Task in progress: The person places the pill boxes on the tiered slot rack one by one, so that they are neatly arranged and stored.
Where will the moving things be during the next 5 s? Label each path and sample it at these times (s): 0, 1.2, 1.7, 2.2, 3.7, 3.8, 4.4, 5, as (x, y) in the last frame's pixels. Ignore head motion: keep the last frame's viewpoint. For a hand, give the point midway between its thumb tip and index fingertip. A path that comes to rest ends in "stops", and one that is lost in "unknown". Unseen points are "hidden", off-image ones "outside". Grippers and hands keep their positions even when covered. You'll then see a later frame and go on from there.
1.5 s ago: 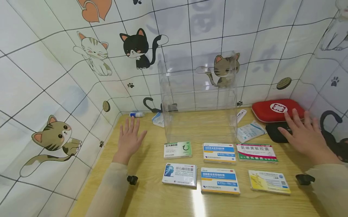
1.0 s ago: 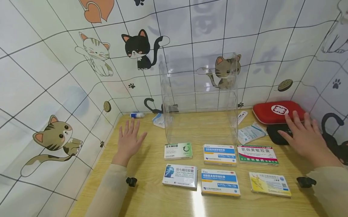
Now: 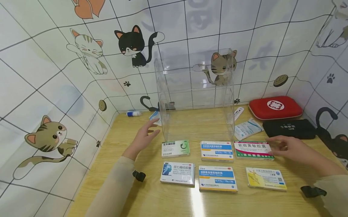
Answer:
white, red and green pill box: (254, 150) (253, 132) (226, 95) (197, 56) (177, 62) stops
right hand: (269, 147) (275, 128) (251, 93) (219, 56) (222, 108) (229, 117) (262, 157) (279, 176)

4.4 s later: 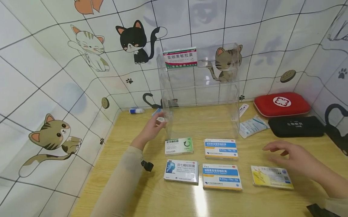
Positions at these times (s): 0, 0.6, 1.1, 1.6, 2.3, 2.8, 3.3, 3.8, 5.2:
yellow and white pill box: (271, 177) (272, 177) (272, 177) (263, 141) (232, 55) (220, 38) (216, 53) stops
right hand: (267, 154) (285, 174) (286, 173) (281, 136) (253, 50) (238, 30) (231, 44) (239, 60) (236, 145)

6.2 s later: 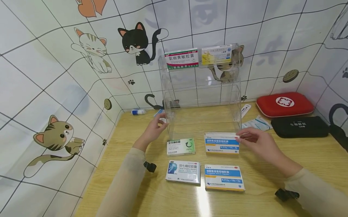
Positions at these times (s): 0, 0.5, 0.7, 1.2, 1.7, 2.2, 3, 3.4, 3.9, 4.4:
blue, white and orange pill box: (222, 143) (207, 107) (200, 88) (187, 71) (185, 77) stops
blue, white and orange pill box: (224, 178) (224, 178) (224, 178) (224, 178) (224, 178) (224, 178) (224, 178) (224, 178) (225, 177) (226, 154)
right hand: (239, 137) (225, 102) (219, 83) (204, 65) (201, 70) (221, 106) (235, 159) (238, 174) (242, 174) (244, 148)

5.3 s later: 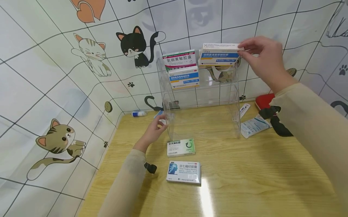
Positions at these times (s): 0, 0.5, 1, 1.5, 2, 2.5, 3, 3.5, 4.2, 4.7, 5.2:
blue, white and orange pill box: (220, 54) (217, 66) (216, 72) stops
white pill box with blue head picture: (184, 172) (184, 172) (184, 172) (184, 172) (184, 172) (184, 172) (183, 172) (188, 163) (188, 99) (185, 93) (182, 99)
right hand: (241, 49) (236, 58) (232, 61) (233, 70) (214, 120) (200, 164) (199, 171) (202, 154) (204, 95) (200, 88) (196, 93)

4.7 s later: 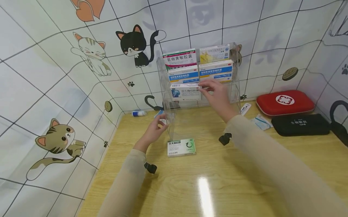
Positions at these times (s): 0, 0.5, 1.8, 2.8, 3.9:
white and light green pill box: (182, 148) (182, 148) (181, 147) (185, 149) (220, 83)
right hand: (200, 87) (196, 92) (195, 148) (201, 143) (239, 79)

